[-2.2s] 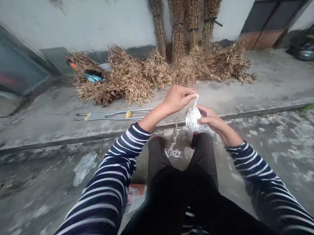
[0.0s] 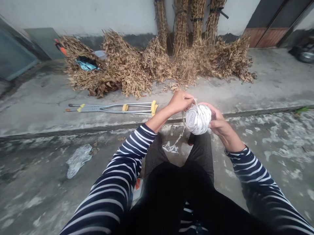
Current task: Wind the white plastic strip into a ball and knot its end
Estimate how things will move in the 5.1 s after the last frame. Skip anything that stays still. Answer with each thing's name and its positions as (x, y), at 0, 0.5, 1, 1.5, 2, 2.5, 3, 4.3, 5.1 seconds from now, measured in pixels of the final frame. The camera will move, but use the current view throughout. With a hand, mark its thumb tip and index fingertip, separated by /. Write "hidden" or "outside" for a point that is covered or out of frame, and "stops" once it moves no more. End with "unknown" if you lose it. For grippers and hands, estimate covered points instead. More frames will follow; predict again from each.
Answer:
ball of white plastic strip: (198, 119) (199, 113) (199, 118) (203, 113) (208, 105) (205, 114) (201, 124) (201, 120) (211, 104)
left hand: (194, 101)/(193, 107) (191, 109)/(194, 114) (189, 115)/(189, 120) (192, 121)/(192, 123) (192, 132)/(185, 139) (196, 101)/(189, 108) (201, 100)/(194, 106) (201, 111)/(192, 119) (192, 133)/(186, 137)
right hand: (205, 123)/(198, 106) (203, 117)/(203, 101) (202, 124)/(202, 106) (204, 116)/(209, 101) (203, 111)/(213, 98) (204, 122)/(204, 107) (206, 130)/(201, 111) (204, 127)/(206, 108) (211, 107)/(212, 94)

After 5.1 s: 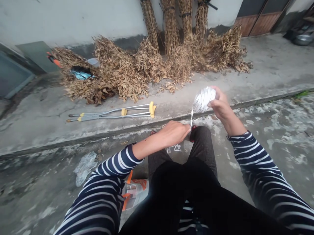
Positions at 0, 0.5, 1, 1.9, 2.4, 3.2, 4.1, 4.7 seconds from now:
ball of white plastic strip: (205, 99) (207, 98) (196, 98) (197, 102) (195, 103) (190, 106) (187, 110) (182, 107)
left hand: (189, 129)/(184, 135) (185, 129)/(182, 134) (185, 111)/(179, 117) (183, 116)/(177, 124) (184, 114)/(185, 120) (183, 109)/(186, 113) (181, 109)/(181, 112) (173, 101)/(173, 107)

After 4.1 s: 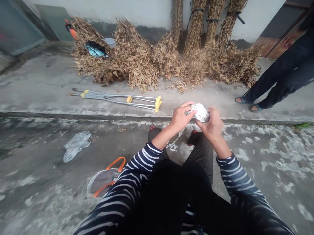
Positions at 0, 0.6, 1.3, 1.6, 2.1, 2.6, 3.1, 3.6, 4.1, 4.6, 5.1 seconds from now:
ball of white plastic strip: (200, 113) (196, 110) (193, 105) (195, 105) (204, 111) (211, 114) (209, 121) (202, 114) (195, 124) (197, 131) (193, 130)
left hand: (195, 110)/(195, 114) (190, 101)/(188, 107) (195, 114)/(194, 115) (193, 115)/(195, 119) (162, 86)/(162, 95) (165, 117)/(162, 115) (206, 107)/(216, 116) (203, 107)/(202, 104) (193, 118)/(193, 116) (189, 119)/(187, 122) (192, 106)/(190, 112)
right hand: (197, 118)/(205, 111) (195, 115)/(201, 108) (192, 109)/(198, 108) (190, 110)/(201, 109) (201, 116)/(211, 111) (215, 121)/(217, 108) (213, 128)/(209, 112) (206, 122)/(205, 104) (195, 129)/(198, 116) (202, 132)/(195, 121) (195, 132)/(193, 122)

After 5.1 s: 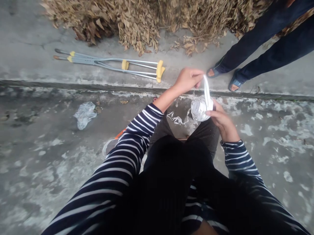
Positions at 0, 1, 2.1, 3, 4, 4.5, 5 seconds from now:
ball of white plastic strip: (201, 109) (206, 89) (227, 64) (201, 97) (215, 86) (234, 79) (233, 75)
left hand: (205, 77)/(200, 85) (203, 80)/(203, 86) (199, 104)/(194, 108) (205, 72)/(197, 83) (195, 65)/(194, 75) (181, 86)/(182, 91) (207, 100)/(205, 81)
right hand: (204, 113)/(202, 98) (200, 98)/(212, 70) (210, 73)/(235, 47) (202, 102)/(200, 85) (214, 92)/(221, 64) (229, 80)/(235, 69) (230, 78)/(238, 58)

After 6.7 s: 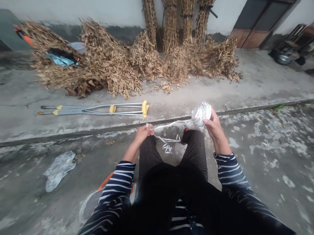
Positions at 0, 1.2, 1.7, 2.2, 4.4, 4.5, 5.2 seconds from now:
ball of white plastic strip: (202, 114) (189, 116) (183, 116) (179, 112) (108, 92) (129, 95) (179, 119)
left hand: (153, 123)/(151, 129) (178, 119)/(184, 128) (181, 119)/(185, 120) (178, 113)/(182, 114) (113, 92)/(112, 90) (132, 99)/(130, 93) (182, 131)/(171, 109)
right hand: (202, 119)/(202, 103) (186, 119)/(189, 104) (181, 125)/(183, 106) (176, 125)/(183, 97) unknown

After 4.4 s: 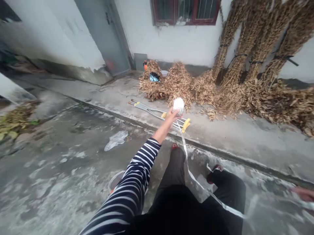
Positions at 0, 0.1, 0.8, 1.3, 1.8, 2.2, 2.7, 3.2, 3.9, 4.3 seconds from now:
ball of white plastic strip: (179, 106) (189, 112) (226, 151) (224, 154) (222, 155) (218, 151) (220, 145) (222, 147) (203, 143) (206, 145)
left hand: (183, 107)/(181, 105) (192, 116)/(190, 111) (226, 165)/(219, 137) (223, 170)/(218, 140) (220, 169)/(219, 143) (222, 159)/(216, 143) (223, 154)/(217, 138) (222, 147)/(220, 137) (206, 140)/(205, 139) (210, 142)/(207, 142)

